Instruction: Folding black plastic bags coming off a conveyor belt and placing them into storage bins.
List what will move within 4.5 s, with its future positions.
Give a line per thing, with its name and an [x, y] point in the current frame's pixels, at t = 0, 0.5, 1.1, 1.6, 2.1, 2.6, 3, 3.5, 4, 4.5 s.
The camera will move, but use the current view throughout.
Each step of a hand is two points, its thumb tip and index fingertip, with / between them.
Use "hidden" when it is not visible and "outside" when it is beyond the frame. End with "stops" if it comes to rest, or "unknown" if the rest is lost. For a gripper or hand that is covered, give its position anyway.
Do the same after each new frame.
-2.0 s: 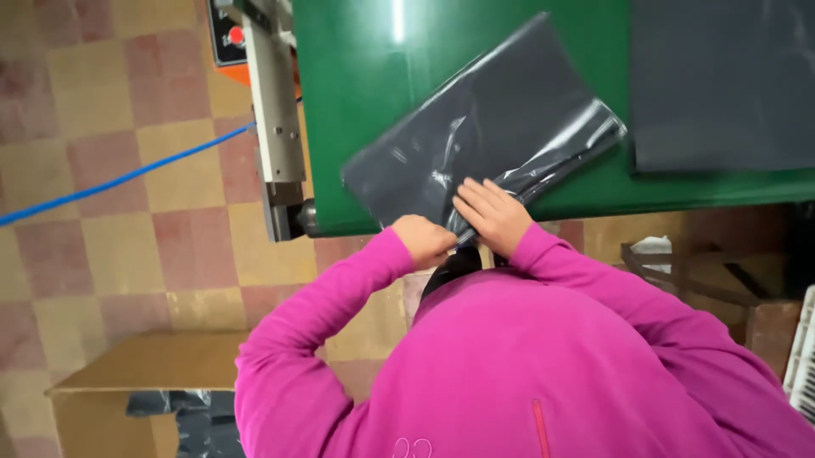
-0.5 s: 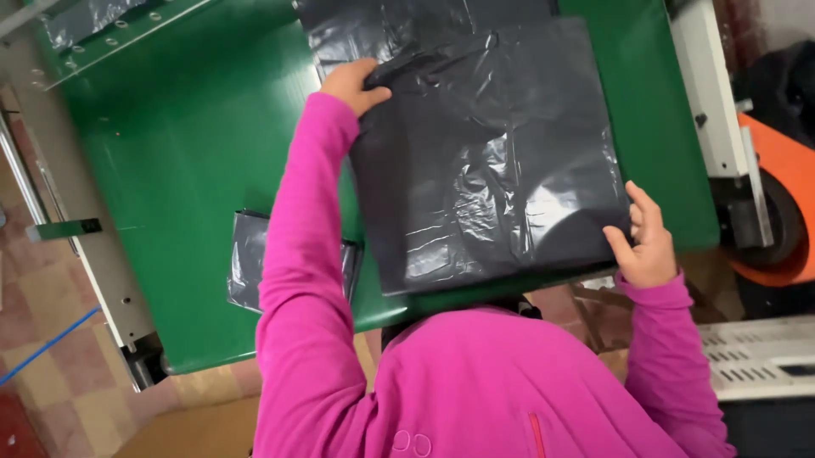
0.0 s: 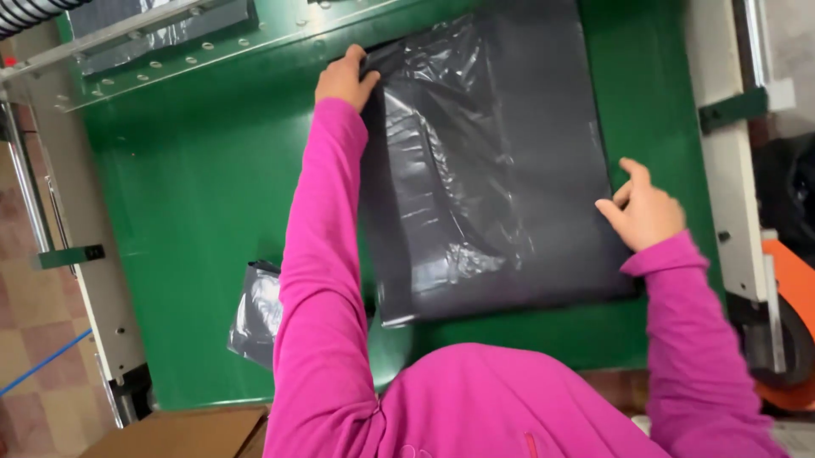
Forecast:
black plastic bag: [265, 314] [265, 314] [265, 314] [265, 314] [265, 314] [265, 314] [265, 314] [307, 363] [362, 427] hidden
black plastic bag: [490, 165] [471, 135] [488, 253] [491, 263] [578, 252] [582, 265] [463, 327] [354, 298] outside outside
left hand: [376, 73]/[359, 56] [521, 188]/[511, 140] [333, 175]/[387, 169] [422, 322]/[417, 310] [512, 211]/[514, 243] [526, 229]/[504, 219] [382, 369]/[356, 354] [308, 271]/[269, 255] [330, 446]/[339, 441] outside
right hand: [601, 195]/[625, 151] [532, 18]/outside [605, 277]/[594, 276] [500, 333]/[484, 301] [587, 322]/[586, 318] [615, 311]/[604, 298] [515, 333]/[528, 306] [397, 312]/[422, 282] [425, 404]/[440, 366] outside

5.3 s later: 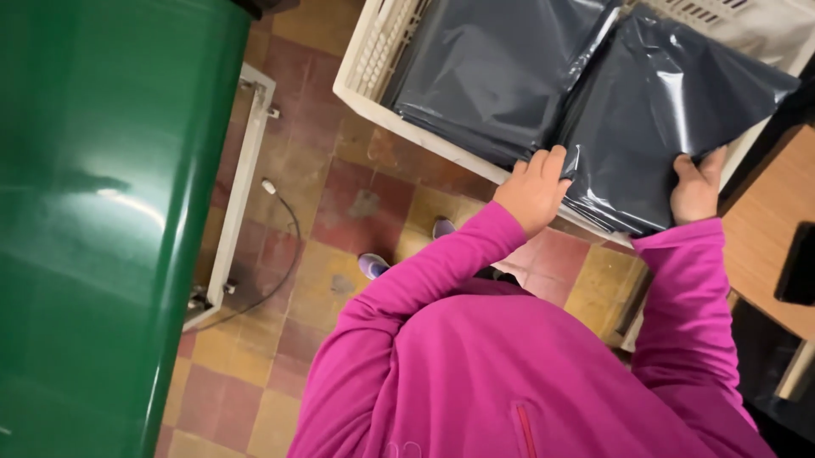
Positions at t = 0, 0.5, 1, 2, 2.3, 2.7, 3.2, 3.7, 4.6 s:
black plastic bag: [656, 121] [661, 137] [608, 202] hidden hidden hidden hidden hidden hidden
black plastic bag: hidden hidden hidden [30, 346] outside outside outside outside [4, 275]
black plastic bag: hidden hidden hidden [149, 157] [129, 172] [107, 106] [13, 75] stops
left hand: [567, 186]/[560, 148] [593, 222]/[631, 184] [443, 282]/[447, 252] [136, 418]/[146, 394] outside outside outside outside outside
right hand: [681, 154]/[704, 118] [682, 165]/[727, 149] [646, 192]/[663, 160] [229, 227]/[229, 215] [205, 205]/[199, 180] [10, 96]/[11, 108] [64, 234]/[60, 219] outside outside

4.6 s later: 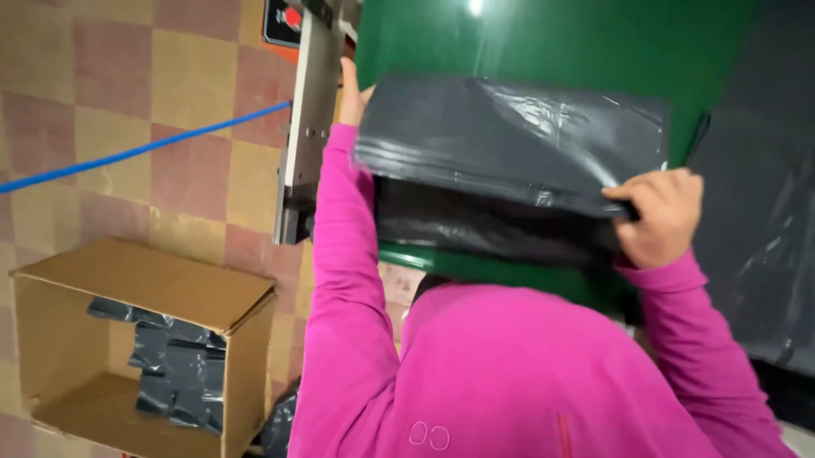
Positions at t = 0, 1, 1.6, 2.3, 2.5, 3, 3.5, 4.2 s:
black plastic bag: [516, 159] [540, 237] [518, 221] [484, 169] stops
black plastic bag: [758, 204] [758, 204] [758, 204] [691, 181] [694, 160] [708, 101] [705, 104] [667, 168]
left hand: [343, 56]/[387, 60] [487, 188]/[482, 221] [489, 174]/[477, 156] [674, 142]/[684, 125] [775, 34]/[788, 5] [772, 28]/outside [771, 62]/[771, 64] [625, 207]/[638, 161]
right hand: [626, 206]/[613, 194] [520, 299]/[518, 282] [598, 310]/[577, 296] outside outside unknown

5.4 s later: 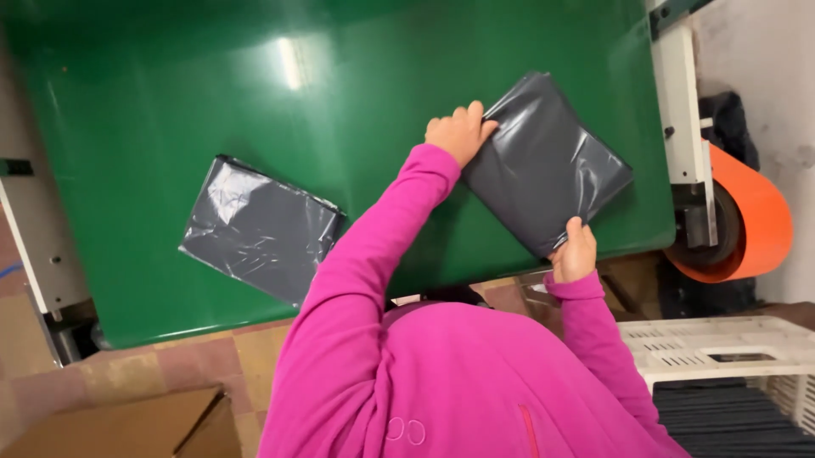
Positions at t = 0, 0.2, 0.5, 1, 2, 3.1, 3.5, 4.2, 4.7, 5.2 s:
black plastic bag: [548, 165] [543, 162] [470, 188] [330, 187] [713, 411] [784, 447] outside hidden hidden hidden
black plastic bag: hidden hidden hidden hidden hidden hidden hidden [56, 107] [56, 107] [116, 202]
black plastic bag: hidden hidden hidden hidden hidden hidden hidden outside outside [215, 175]
left hand: [496, 127]/[471, 118] [506, 140]/[489, 132] [364, 229]/[344, 216] [282, 166]/[246, 151] [657, 367]/[672, 327] outside/[790, 451] outside/[652, 439] [238, 307]/[244, 298] [187, 289]/[211, 276] [16, 349]/[30, 320]
right hand: [575, 218]/[562, 209] [577, 209]/[572, 212] [514, 199]/[536, 176] [373, 206]/[401, 187] [730, 457]/[751, 455] outside outside [436, 262]/[431, 243] [419, 257]/[418, 236] [460, 219]/[451, 189]

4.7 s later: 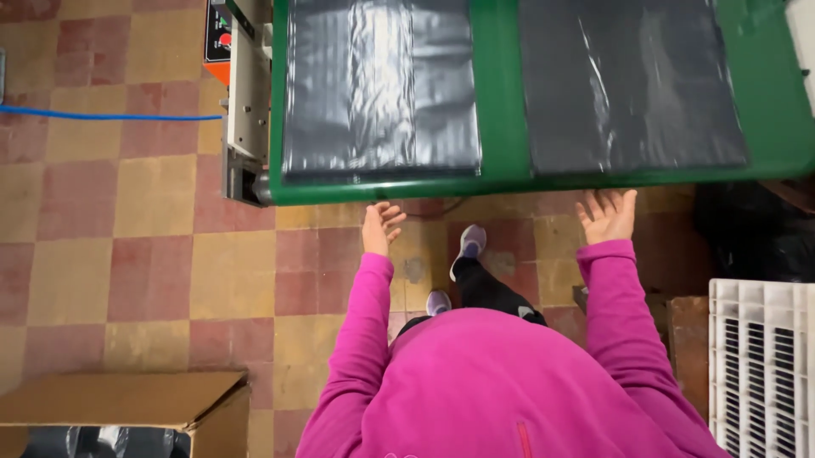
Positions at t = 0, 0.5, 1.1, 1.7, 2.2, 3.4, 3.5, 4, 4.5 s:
black plastic bag: [382, 87] [399, 49] outside [460, 17] [434, 60] [461, 82] [461, 89] [474, 129] [452, 127]
black plastic bag: [630, 87] outside [637, 84] stops
left hand: [370, 205]/[386, 203] [334, 157]/[341, 140] [329, 57]/[298, 45] [382, 110]/[358, 96] [459, 58]/[446, 28] [389, 137]/[374, 95] [384, 161]/[383, 129] [426, 112]/[427, 130] [411, 91]/[396, 81]
right hand: [637, 189]/[612, 185] [769, 107]/[742, 92] [478, 93]/[474, 90] [551, 106]/[570, 86] outside [541, 137]/[532, 127] [523, 144]/[515, 120] [473, 197]/[463, 190] [530, 176]/[514, 176]

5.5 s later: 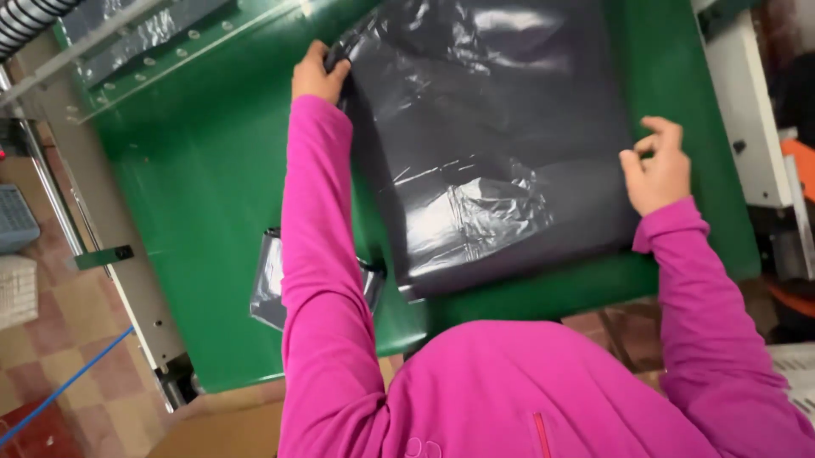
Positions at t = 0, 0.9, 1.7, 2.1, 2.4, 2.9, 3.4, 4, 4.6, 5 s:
black plastic bag: [278, 282] [278, 282] [278, 282] [278, 282] [278, 282] [278, 282] [278, 282] [322, 307] [389, 344] [620, 382]
black plastic bag: [490, 146] [492, 140] [525, 237] [545, 240] [600, 236] [618, 235] [447, 260] [399, 246] [428, 372] [582, 441]
left hand: [348, 61]/[329, 56] [445, 139]/[442, 121] [469, 354]/[460, 328] [508, 353]/[513, 340] [532, 224]/[519, 250] [568, 225]/[560, 214] [340, 329]/[327, 325] [338, 239]/[305, 223] [369, 397]/[362, 402] outside/[560, 418]

